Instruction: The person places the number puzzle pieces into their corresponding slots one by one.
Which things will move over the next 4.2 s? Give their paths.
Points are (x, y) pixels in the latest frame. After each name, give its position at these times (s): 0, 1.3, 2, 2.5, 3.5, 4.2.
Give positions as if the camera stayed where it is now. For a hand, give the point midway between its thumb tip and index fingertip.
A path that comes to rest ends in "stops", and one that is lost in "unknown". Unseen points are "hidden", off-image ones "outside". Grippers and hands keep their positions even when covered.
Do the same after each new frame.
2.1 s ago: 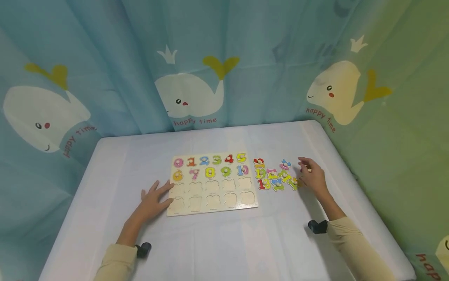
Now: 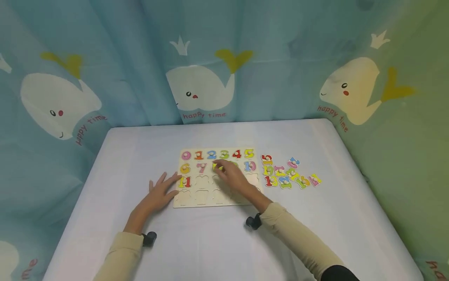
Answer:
green and blue number 12 piece: (285, 182) (285, 182) (285, 182) (285, 182) (280, 180) (200, 181)
right hand: (215, 166) (305, 166) (304, 165) (305, 162) (274, 174) (196, 179)

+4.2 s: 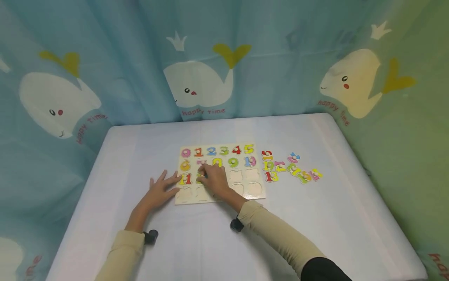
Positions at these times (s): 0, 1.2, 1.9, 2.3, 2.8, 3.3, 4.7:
yellow and green number 13 piece: (293, 169) (282, 167) (218, 176) stops
pink and yellow number 14 piece: (281, 166) (281, 166) (281, 166) (281, 166) (281, 166) (281, 164) (235, 175)
right hand: (197, 176) (281, 162) (221, 169) (216, 170) (274, 162) (280, 162) (271, 153)

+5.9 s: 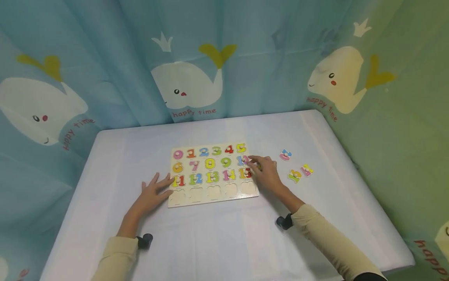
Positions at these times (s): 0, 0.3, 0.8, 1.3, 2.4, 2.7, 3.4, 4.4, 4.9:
green and orange number 16 piece: (295, 176) (294, 175) (294, 174) (235, 173) (177, 194) stops
yellow and pink number 17 piece: (307, 170) (307, 170) (307, 170) (307, 170) (307, 170) (281, 174) (222, 181) (195, 193) (195, 193)
right hand: (250, 161) (265, 157) (294, 173) (234, 170) (236, 163) (301, 159) (223, 176) (250, 157) (263, 172)

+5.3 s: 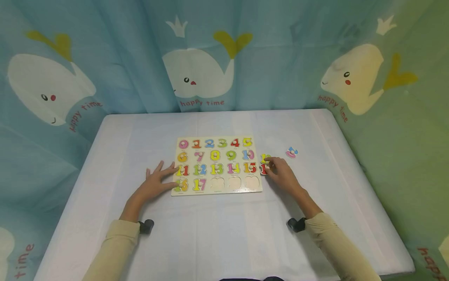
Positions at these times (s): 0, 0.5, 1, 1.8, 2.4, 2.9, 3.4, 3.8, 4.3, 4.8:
red and yellow number 18 piece: (266, 169) (215, 184) stops
yellow and green number 19 piece: (265, 158) (265, 158) (266, 157) (236, 182) stops
blue and pink number 20 piece: (292, 152) (292, 152) (292, 152) (292, 152) (292, 152) (291, 151) (279, 161) (251, 181) stops
right hand: (263, 166) (215, 180) (258, 155) (236, 180) (231, 182) (289, 150) (277, 156) (248, 175) stops

